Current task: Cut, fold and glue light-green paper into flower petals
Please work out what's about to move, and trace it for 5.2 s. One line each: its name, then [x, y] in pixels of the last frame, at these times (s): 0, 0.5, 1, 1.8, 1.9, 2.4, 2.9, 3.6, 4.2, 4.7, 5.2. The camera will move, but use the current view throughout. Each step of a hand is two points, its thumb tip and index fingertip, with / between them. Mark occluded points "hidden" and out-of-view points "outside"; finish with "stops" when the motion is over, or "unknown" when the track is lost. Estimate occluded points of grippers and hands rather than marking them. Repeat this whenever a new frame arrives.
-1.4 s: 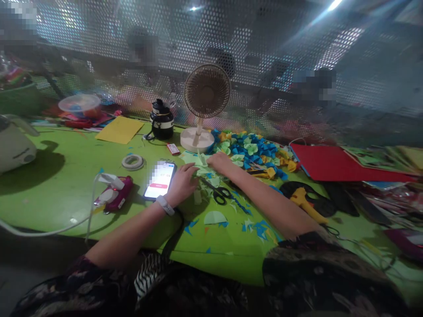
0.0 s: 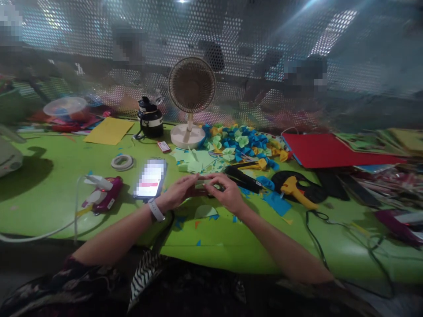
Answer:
left hand: [200, 178]/[208, 180] [207, 191]/[214, 181] [206, 190]/[213, 182] [207, 185]/[203, 192] [207, 185]/[204, 192] [207, 185]/[204, 192] [206, 185]/[202, 193] [206, 188]/[203, 194] [205, 187]/[199, 191] [202, 179]/[200, 184] [204, 182]/[198, 190]

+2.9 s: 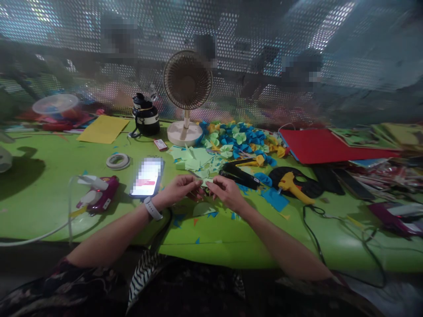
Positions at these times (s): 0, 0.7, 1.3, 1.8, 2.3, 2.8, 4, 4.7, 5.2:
left hand: [204, 182]/[200, 191] [204, 186]/[201, 191] [202, 185]/[197, 189] [199, 177]/[198, 181] [202, 180]/[196, 188] [202, 186]/[197, 192] [203, 186]/[199, 190] [204, 186]/[204, 189] [205, 187]/[206, 189]
right hand: [206, 183]/[212, 192] [205, 186]/[211, 193] [206, 188]/[210, 192] [207, 183]/[208, 188] [207, 190]/[207, 191] [209, 196]/[200, 191] [208, 196]/[200, 193] [207, 186]/[209, 187] [206, 184]/[209, 188]

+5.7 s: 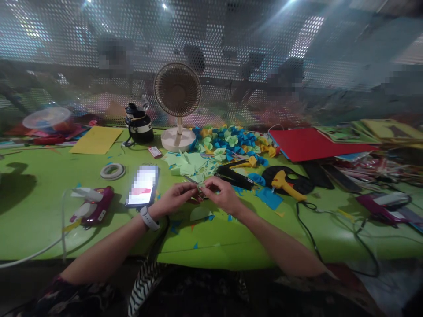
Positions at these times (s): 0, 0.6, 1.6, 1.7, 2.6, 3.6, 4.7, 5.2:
black-handled scissors: [198, 187] [198, 187] [198, 187] [198, 187] [198, 187] [204, 181] [197, 187] [198, 188]
folded light-green paper piece: [200, 188] [199, 189] [200, 191] [200, 191] [197, 189] [193, 181] stops
left hand: [199, 191]/[202, 194] [199, 190]/[202, 195] [200, 191]/[200, 197] [200, 191]/[199, 197] [197, 187]/[195, 192] [191, 178]/[190, 183] [187, 176]/[184, 179] [187, 175]/[184, 179]
right hand: [202, 188]/[205, 192] [200, 189]/[204, 192] [202, 188]/[209, 195] [201, 189]/[208, 197] [208, 182]/[211, 189] [209, 192]/[213, 187] [199, 198]/[204, 195] [198, 198]/[205, 194]

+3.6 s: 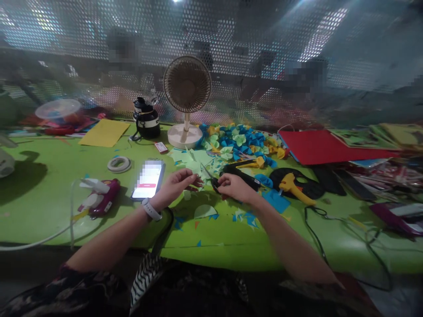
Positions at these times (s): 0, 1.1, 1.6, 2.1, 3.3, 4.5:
black-handled scissors: [212, 179] [206, 185] [207, 186] [208, 186] stops
left hand: [198, 175]/[196, 180] [194, 173]/[191, 176] stops
right hand: [214, 191]/[219, 186] [205, 196]/[210, 194] [204, 196]/[211, 193] [204, 194]/[212, 193] stops

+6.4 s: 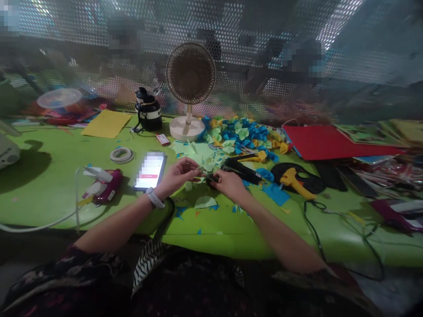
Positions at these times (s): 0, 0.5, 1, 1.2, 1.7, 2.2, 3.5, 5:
folded light-green paper piece: [201, 173] [204, 174] [205, 172] [206, 176] [214, 178] [210, 181] [207, 181] [207, 183]
light-green semicircular paper petal: [206, 202] [206, 202] [206, 202] [206, 202] [205, 201] [205, 187] stops
left hand: [201, 172]/[196, 168] [200, 171]/[203, 170] [204, 175]/[202, 158] [205, 179]/[206, 165] [206, 200]/[202, 193] [207, 192]/[206, 186] [204, 187]/[210, 184] [207, 185]/[209, 175]
right hand: [211, 183]/[214, 180] [211, 184]/[215, 181] [208, 179]/[206, 177] [205, 180]/[203, 178] [212, 179]/[215, 180] [214, 180]/[219, 185] [211, 183]/[215, 186] [208, 182]/[209, 179]

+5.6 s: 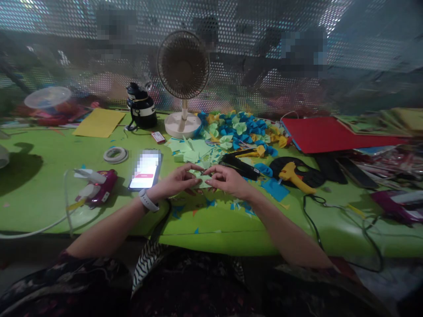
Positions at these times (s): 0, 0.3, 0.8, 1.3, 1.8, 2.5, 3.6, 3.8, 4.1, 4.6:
black stapler: [241, 166] [241, 166] [241, 166] [241, 166] [235, 166] [229, 195] [225, 195] stops
folded light-green paper piece: [204, 180] [204, 179] [203, 179] [205, 175] [204, 180] [198, 174] hidden hidden hidden hidden
light-green semicircular paper petal: [202, 183] [202, 180] [203, 181] [204, 177] [204, 181] [198, 175] hidden hidden hidden hidden
left hand: [202, 181]/[205, 172] [203, 180]/[203, 177] [203, 182]/[198, 184] [201, 178]/[198, 179] [202, 183]/[197, 185] [198, 176]/[192, 176] [213, 195]/[205, 190] [213, 195]/[205, 188] [211, 194]/[208, 188] [211, 195]/[209, 189]
right hand: [205, 182]/[204, 176] [206, 182]/[205, 176] [207, 181]/[206, 175] [211, 178]/[208, 171] [227, 164]/[225, 157] [229, 197]/[220, 182] [198, 165]/[203, 157] [194, 170]/[198, 157] stops

